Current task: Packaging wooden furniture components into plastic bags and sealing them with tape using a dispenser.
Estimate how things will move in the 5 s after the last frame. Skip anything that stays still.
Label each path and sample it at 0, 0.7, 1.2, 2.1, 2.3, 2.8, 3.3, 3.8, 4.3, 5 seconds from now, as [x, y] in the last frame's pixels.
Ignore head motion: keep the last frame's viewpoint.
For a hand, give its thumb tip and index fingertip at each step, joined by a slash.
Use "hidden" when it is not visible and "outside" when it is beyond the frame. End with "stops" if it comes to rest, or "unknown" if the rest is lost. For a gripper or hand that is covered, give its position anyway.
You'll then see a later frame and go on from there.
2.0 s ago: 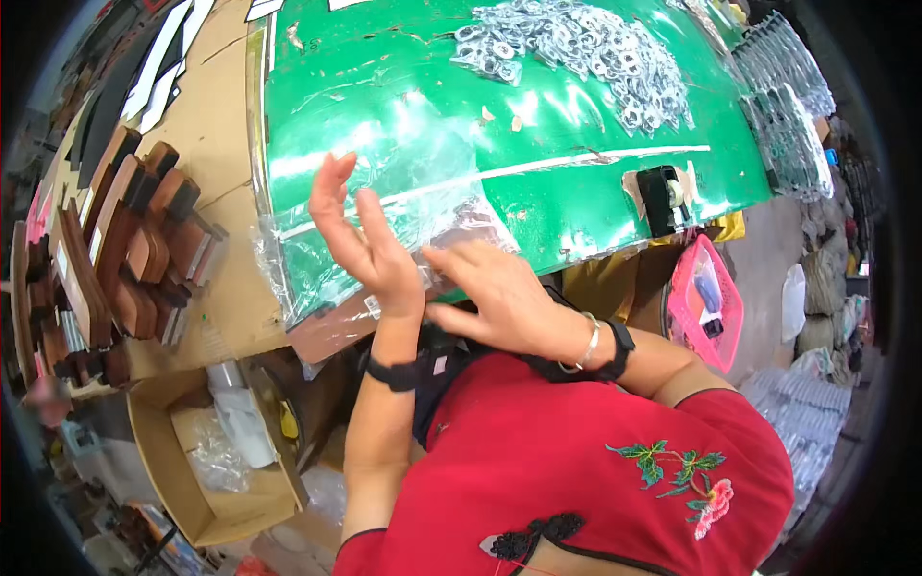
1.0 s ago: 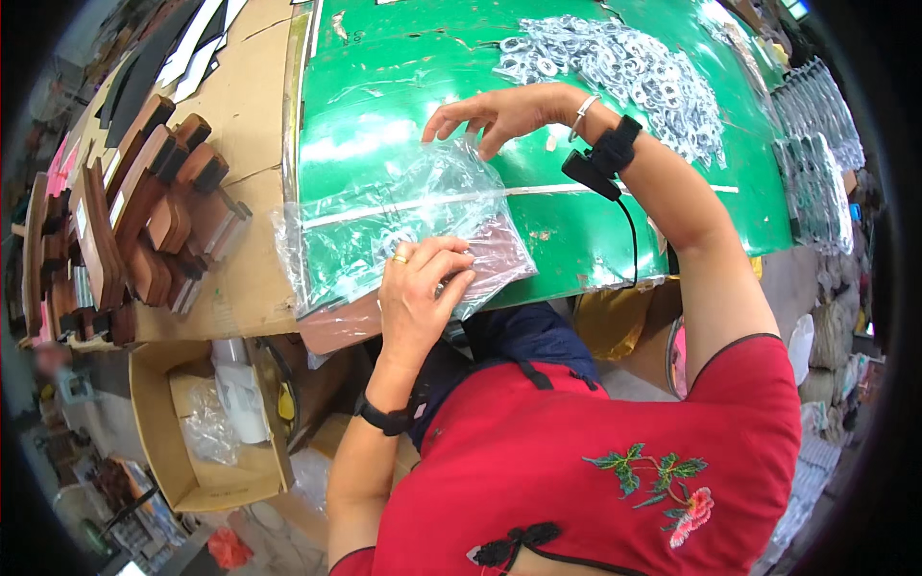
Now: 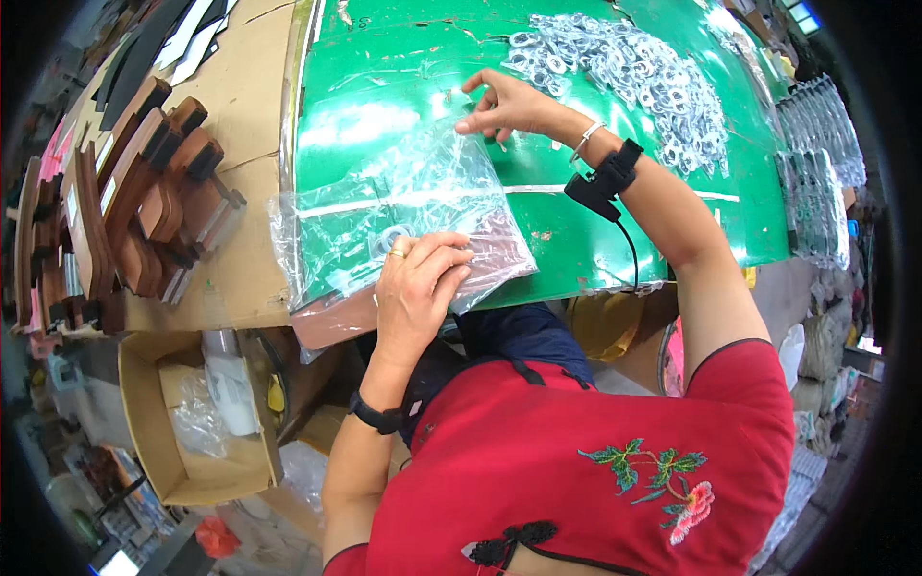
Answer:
wooden components in clear plastic bag: [411, 264] [410, 264] [422, 270] [417, 275] [411, 273] [429, 278] [431, 279] [429, 281] [436, 284] [434, 289]
left hand: [463, 270]/[464, 260] [447, 262]/[425, 244] [426, 263]/[412, 250] [477, 320]/[491, 281] [460, 283]/[478, 224] [481, 272]/[469, 232] [495, 236]/[488, 229] [486, 231]/[483, 220] [489, 244]/[491, 234] [491, 275]/[507, 259]
right hand: [453, 127]/[471, 113] [480, 166]/[492, 165] [506, 271]/[511, 257] [509, 271]/[504, 265] [510, 271]/[505, 268] [505, 226]/[506, 210] [507, 240]/[512, 220] [509, 220]/[509, 212] [532, 278]/[525, 228] [527, 288]/[523, 259]

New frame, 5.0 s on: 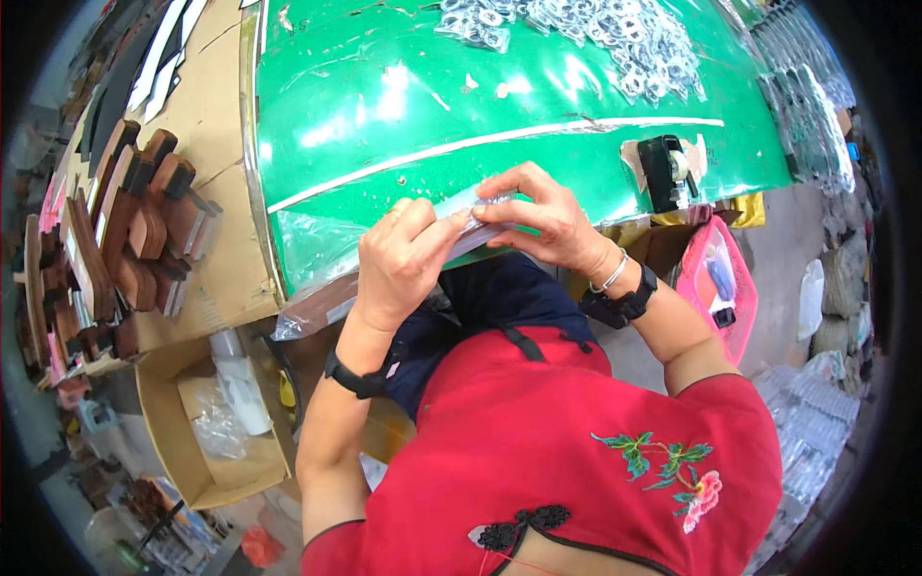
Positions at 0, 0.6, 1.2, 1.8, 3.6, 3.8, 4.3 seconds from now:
wooden components in clear plastic bag: [396, 259] [395, 247] [555, 196] [596, 173] [526, 202] [523, 204] [519, 209]
strip of clear tape: hidden hidden hidden [673, 210] [640, 222] [639, 175] [599, 208]
left hand: [453, 235]/[463, 216] [435, 247]/[453, 205] [565, 204]/[583, 164] [606, 181]/[630, 142] [552, 206]/[591, 185] [557, 217]/[596, 199] [568, 223]/[600, 207]
right hand: [495, 244]/[480, 213] [496, 229]/[496, 199] [649, 193]/[676, 179] [680, 229]/[685, 217] [651, 234]/[644, 238] [648, 177]/[638, 181] [610, 210]/[608, 216]

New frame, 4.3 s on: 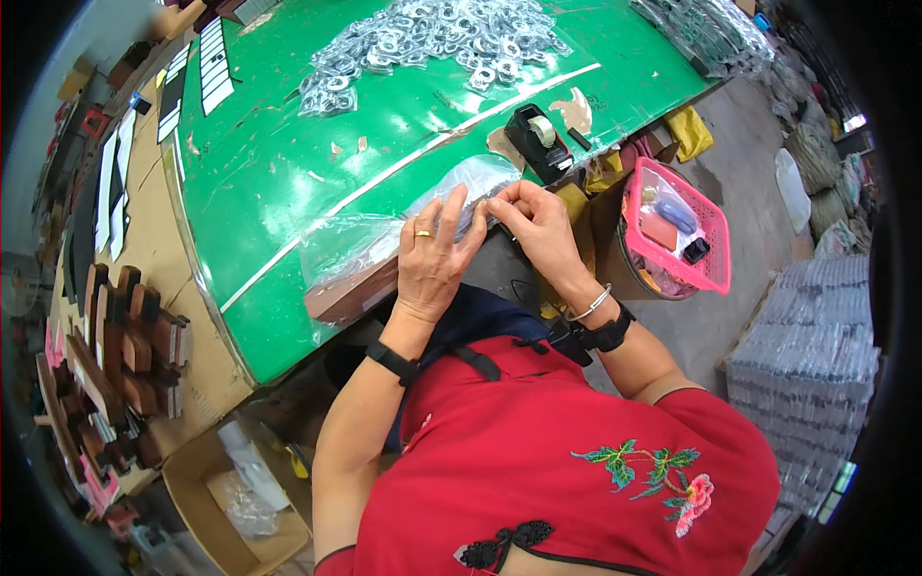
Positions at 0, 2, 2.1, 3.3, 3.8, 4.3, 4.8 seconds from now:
wooden components in clear plastic bag: [406, 240] [336, 222] [336, 222] [323, 250] [324, 260] stops
left hand: [460, 234]/[481, 206] [300, 297]/[260, 253] [301, 305]/[251, 266] [279, 274]/[266, 257] [286, 252]/[280, 252] [298, 233]/[295, 244] [280, 227]/[281, 224]
right hand: [492, 204]/[497, 210] [393, 323]/[362, 311] [393, 325]/[364, 311] [344, 159]/[352, 177] [342, 188]/[356, 186] [348, 175]/[360, 187] [345, 158]/[346, 163]

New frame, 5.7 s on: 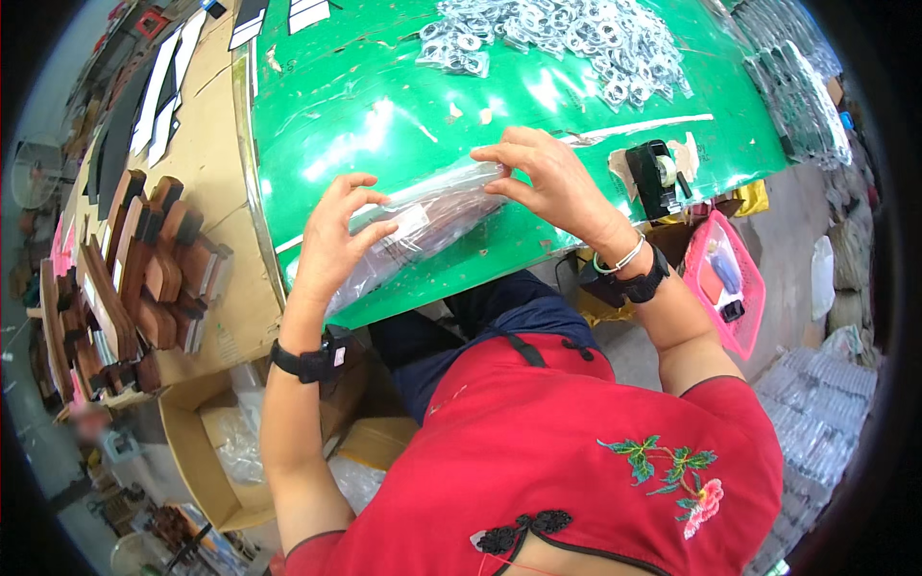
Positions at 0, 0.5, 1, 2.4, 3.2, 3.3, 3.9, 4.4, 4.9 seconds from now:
wooden components in clear plastic bag: [408, 230] [409, 229] [408, 225] [420, 216] [429, 227] [428, 227] [429, 231] [423, 240] [420, 239]
left hand: [389, 219]/[385, 203] [377, 207]/[375, 214] [358, 192]/[366, 176] [387, 257]/[351, 227] [397, 258]/[387, 260] [394, 253]/[384, 250] [393, 248]/[385, 217] [394, 248]/[387, 222] [392, 246]/[378, 216]
right hand: [489, 192]/[480, 160] [485, 168]/[487, 172] [471, 159]/[478, 158] [507, 137]/[503, 140] [516, 154]/[510, 154] [516, 153]/[510, 154] [517, 150]/[520, 142] [433, 233]/[445, 215] [429, 227]/[426, 206]

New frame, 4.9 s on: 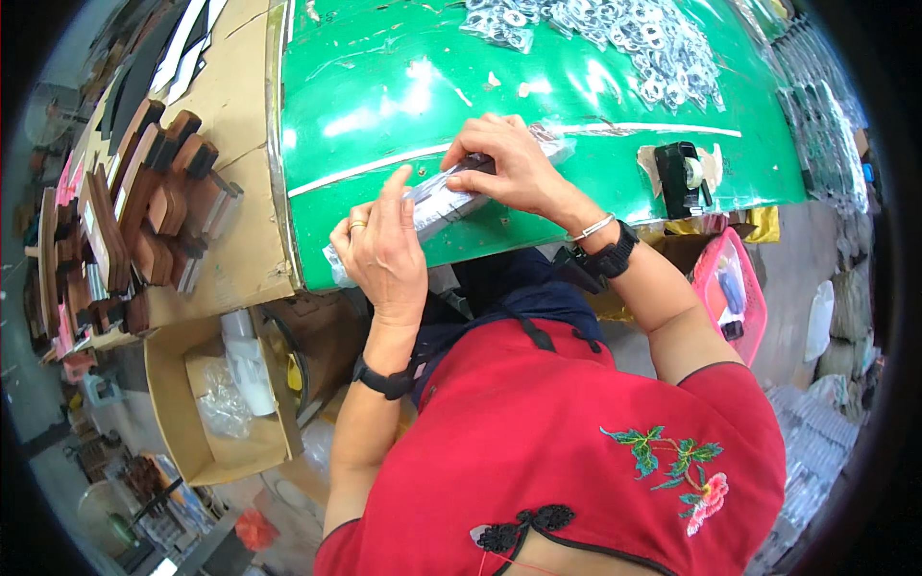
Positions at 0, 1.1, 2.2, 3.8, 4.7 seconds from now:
wooden components in clear plastic bag: [444, 199] [436, 199] [441, 198] [532, 166] [532, 165]
left hand: [414, 200]/[405, 168] [384, 206]/[376, 182] [400, 208]/[400, 196] [496, 211]/[513, 173] [495, 211]/[511, 173]
right hand: [454, 188]/[453, 168] [453, 182]/[454, 164] [456, 182]/[469, 167] [665, 188]/[689, 183] [682, 238]/[675, 231]

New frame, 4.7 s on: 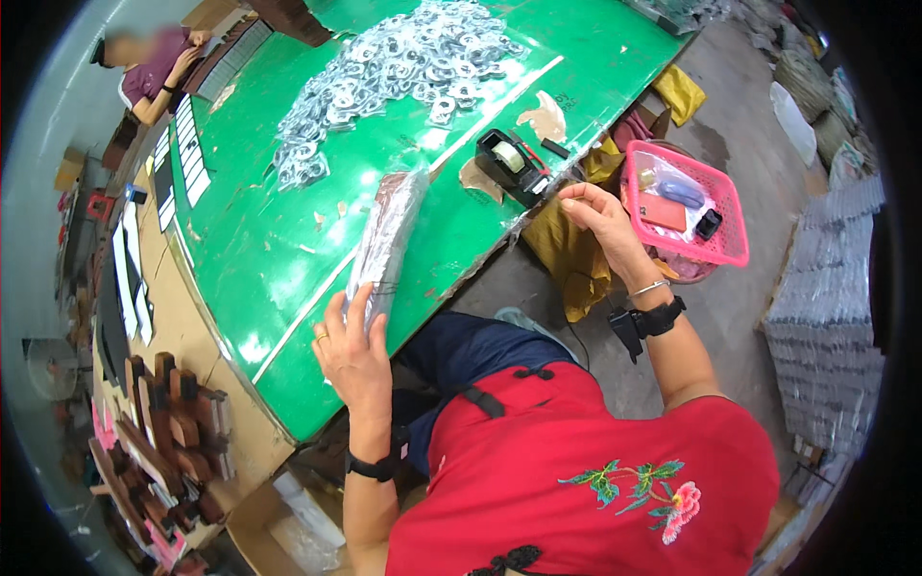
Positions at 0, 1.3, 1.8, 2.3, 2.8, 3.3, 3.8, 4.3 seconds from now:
wooden components in clear plastic bag: [377, 266] [395, 286] [393, 278] [378, 272] [341, 304] [339, 316] [330, 329] [328, 328]
strip of clear tape: [539, 210] [401, 273] [409, 274] [394, 277] hidden hidden hidden hidden
left hand: [377, 320]/[363, 287] [406, 322]/[412, 282] [400, 318]/[399, 287] [391, 317]/[361, 277] [325, 366]/[302, 314] [328, 378]/[301, 328] [375, 300]/[364, 259] [367, 296]/[361, 264]
right hand: [562, 208]/[556, 204] [399, 270]/[411, 268] [417, 276]/[412, 249] [402, 273]/[414, 262] [403, 237]/[400, 201] [375, 232]/[383, 234] [371, 235]/[370, 217] [526, 184]/[545, 154]

